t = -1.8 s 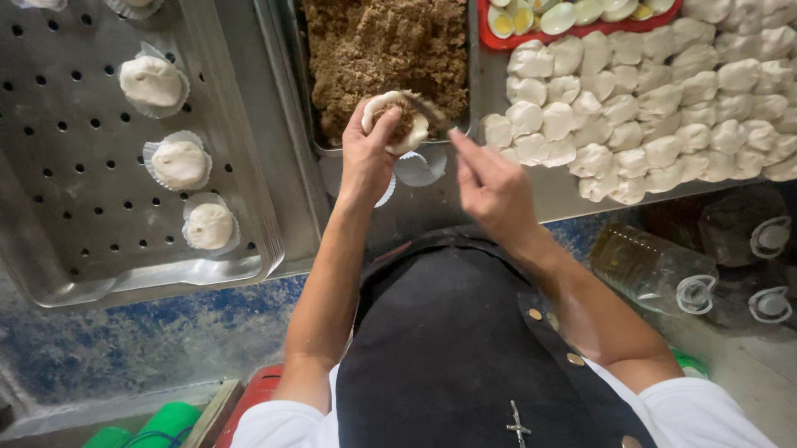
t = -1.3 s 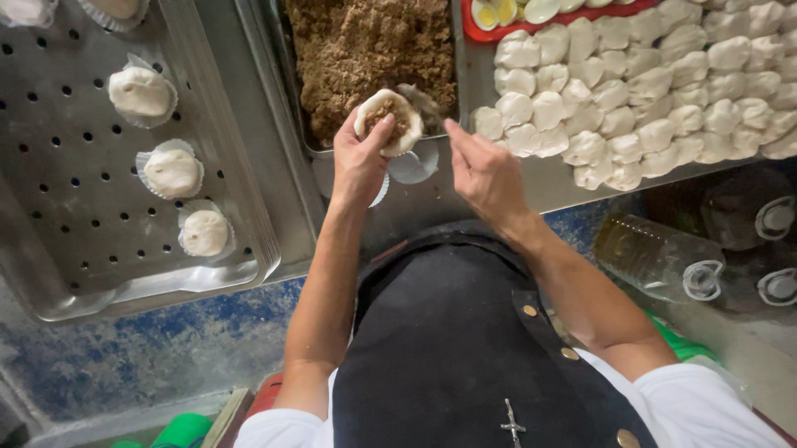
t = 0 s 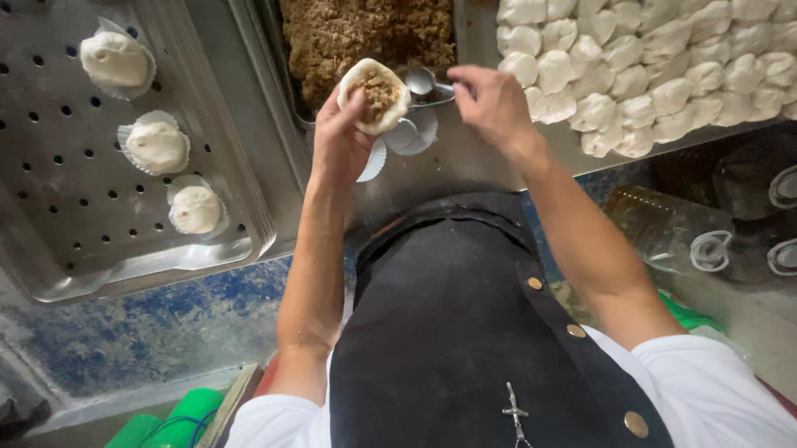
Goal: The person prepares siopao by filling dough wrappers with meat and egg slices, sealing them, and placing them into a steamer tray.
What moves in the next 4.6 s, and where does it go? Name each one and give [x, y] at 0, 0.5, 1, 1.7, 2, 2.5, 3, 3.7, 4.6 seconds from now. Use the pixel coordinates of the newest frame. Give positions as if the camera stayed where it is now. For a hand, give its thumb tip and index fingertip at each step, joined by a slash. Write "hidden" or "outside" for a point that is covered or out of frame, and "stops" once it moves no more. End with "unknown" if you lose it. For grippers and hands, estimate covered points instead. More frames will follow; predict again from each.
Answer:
metal spoon: [441, 86] [461, 77] stops
white siopao dough: [374, 96] [359, 100] [332, 102] [332, 91] [330, 101] [365, 133] [374, 139] [376, 122] [378, 96]
boiled egg slice: hidden hidden hidden [423, 162] [419, 145] [425, 139] [423, 144] [401, 143] [371, 105]
left hand: [356, 92]/[368, 70] [354, 103]/[353, 79] [329, 98]/[331, 76] [333, 84]/[333, 63] [336, 91]/[334, 70] [371, 131]/[374, 115] [379, 135]/[384, 119] [380, 131]/[386, 105] [375, 109]/[370, 65]
right hand: [459, 88]/[453, 74] [503, 26]/[510, 10] outside [415, 173]/[417, 151] [421, 160]/[420, 144] [425, 143]/[424, 124] [426, 147]/[425, 129] [420, 165]/[415, 149] [443, 155]/[451, 126]

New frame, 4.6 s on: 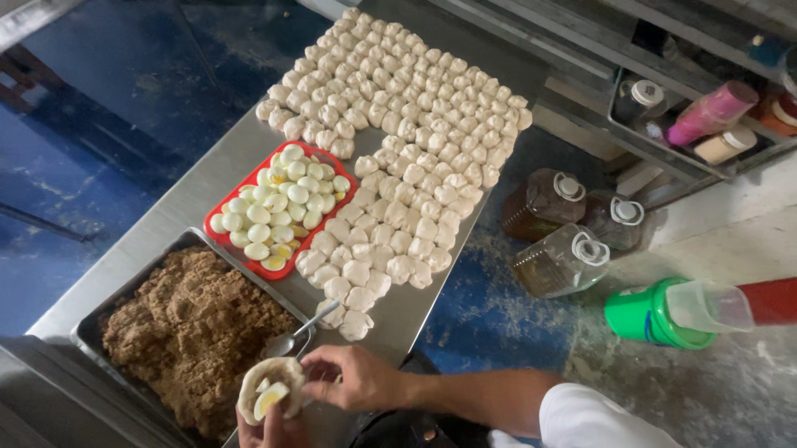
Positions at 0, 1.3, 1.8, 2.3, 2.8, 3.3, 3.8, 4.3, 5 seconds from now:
white siopao dough: [271, 389] [309, 379] [302, 376] [249, 400] [278, 421] [301, 393] [313, 400] [326, 405] [308, 385]
boiled egg slice: [270, 399] [310, 383] [301, 377] [287, 398] [274, 418] hidden hidden hidden hidden
left hand: [273, 400]/[255, 378] [317, 384]/[305, 359] [312, 376]/[299, 356] [266, 408]/[247, 388] [278, 418]/[268, 403] [288, 402]/[288, 372] [311, 402]/[305, 379] [331, 401]/[325, 378] [308, 395]/[296, 375]
right hand: [309, 390]/[304, 370] [328, 364]/[325, 351] [316, 366]/[306, 354] [332, 345]/[324, 338] [354, 371]/[352, 360] [312, 389]/[303, 378] [327, 389]/[311, 380] [335, 398]/[316, 395] [322, 384]/[309, 373]

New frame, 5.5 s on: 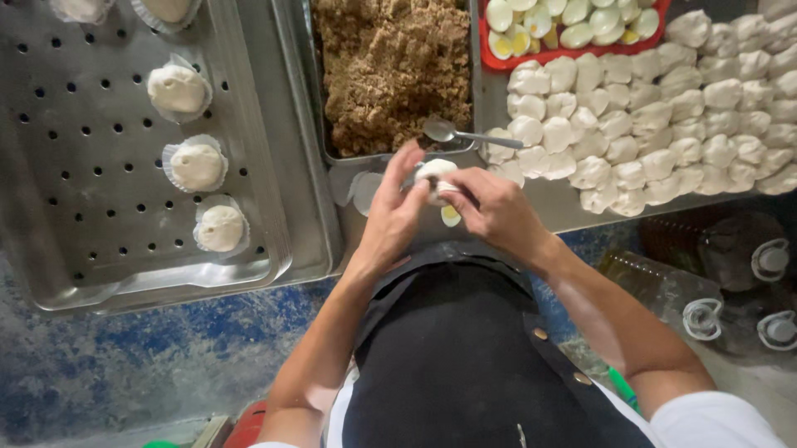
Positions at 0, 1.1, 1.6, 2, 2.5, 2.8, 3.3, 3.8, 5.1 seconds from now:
white siopao dough: [437, 179] [431, 177] [440, 170] [438, 177] [432, 175] [428, 190] [394, 218] [378, 225] hidden
left hand: [421, 184]/[418, 149] [422, 182]/[442, 161] [418, 168]/[437, 151] [419, 171]/[449, 160] [423, 182]/[407, 121] [410, 168]/[435, 168] [356, 218]/[371, 215] [342, 206]/[370, 190] [388, 127]/[458, 101]
right hand: [445, 199]/[446, 178] [454, 190]/[452, 167] [462, 183]/[464, 166] [458, 192]/[458, 177] [453, 198]/[454, 185] [448, 209]/[447, 179] [409, 225]/[395, 205] [397, 234]/[381, 205] [470, 246]/[460, 233]

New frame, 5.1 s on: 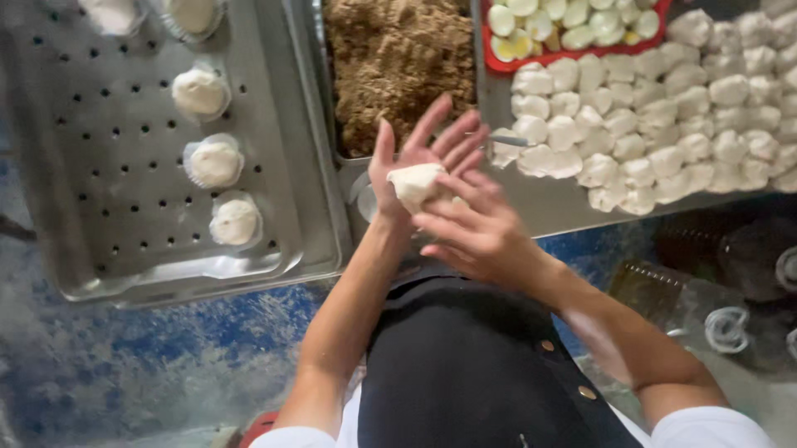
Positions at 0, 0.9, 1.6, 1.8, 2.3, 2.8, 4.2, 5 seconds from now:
metal spoon: [498, 138] [498, 138] [457, 144] [467, 121] [446, 134] [450, 114] [449, 119] [443, 127]
white siopao dough: [417, 185] [402, 205] [414, 205] [401, 199] [391, 183] [401, 99] [406, 130] [406, 148]
left hand: [377, 121]/[444, 100] [349, 111]/[397, 98] [410, 197]/[426, 192] [397, 189]/[411, 188] [390, 176]/[399, 169] [382, 92]/[400, 83] [406, 121]/[408, 109] [402, 138]/[407, 126]
right hand: [451, 233]/[442, 221] [412, 214]/[416, 188] [461, 146]/[474, 142] [473, 137]/[477, 133] [454, 136]/[448, 136] [469, 136]/[458, 115] [467, 153]/[458, 128] [469, 163]/[460, 140]

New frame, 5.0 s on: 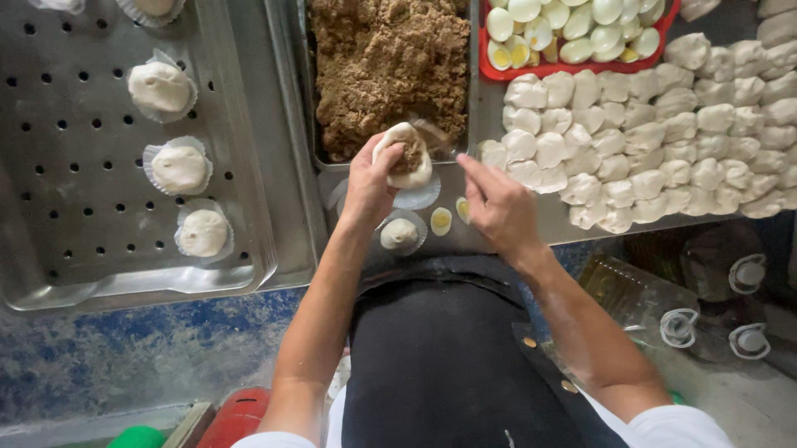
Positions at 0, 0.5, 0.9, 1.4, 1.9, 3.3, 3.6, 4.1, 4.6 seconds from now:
white siopao dough: [403, 156] [403, 160] [387, 166] [407, 174] [419, 177] [410, 171] [422, 177] [426, 184] [438, 191]
boiled egg slice: [463, 210] [463, 210] [463, 210] [474, 193] [428, 183] [413, 183] [425, 189] hidden hidden
left hand: [399, 145]/[405, 131] [392, 151]/[399, 131] [370, 161]/[382, 143] [393, 170]/[407, 151] [423, 183]/[423, 156] [416, 186]/[404, 144] [432, 195]/[426, 154] [434, 196]/[436, 157] [443, 203]/[452, 168]
right hand: [470, 181]/[462, 156] [473, 150]/[469, 138] [486, 192]/[487, 182] [467, 198]/[473, 184] [439, 195]/[437, 179] [441, 195]/[442, 180] [450, 188]/[450, 174] [453, 194]/[458, 181] [451, 205]/[447, 183]

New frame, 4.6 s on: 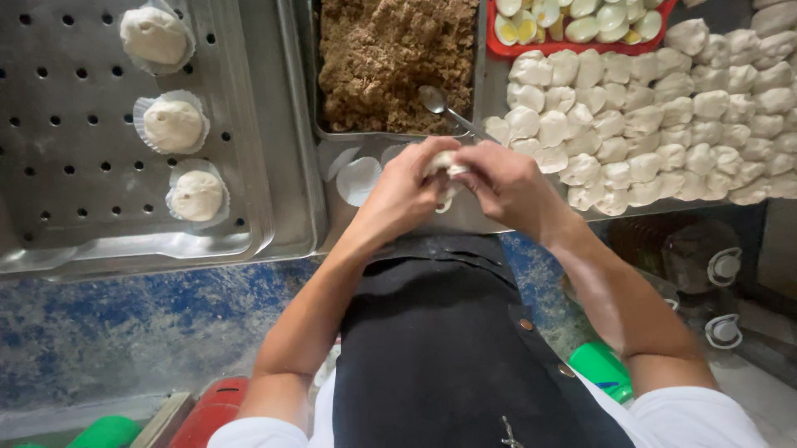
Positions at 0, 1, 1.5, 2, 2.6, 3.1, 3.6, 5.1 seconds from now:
white siopao dough: [445, 169] [448, 161] [439, 148] [432, 170] [453, 161] [447, 174] [424, 174] [491, 182]
left hand: [449, 182]/[459, 147] [431, 169]/[433, 130] [416, 161]/[423, 121] [424, 184]/[443, 141] [410, 143]/[452, 132] [429, 165]/[454, 135] [344, 156]/[337, 117] [448, 154]/[433, 119]
right hand: [457, 183]/[455, 160] [451, 176]/[454, 157] [453, 170]/[456, 150] [459, 180]/[460, 156] [475, 162]/[478, 147] [458, 177]/[464, 169] [419, 195]/[418, 153] [517, 156]/[538, 144]

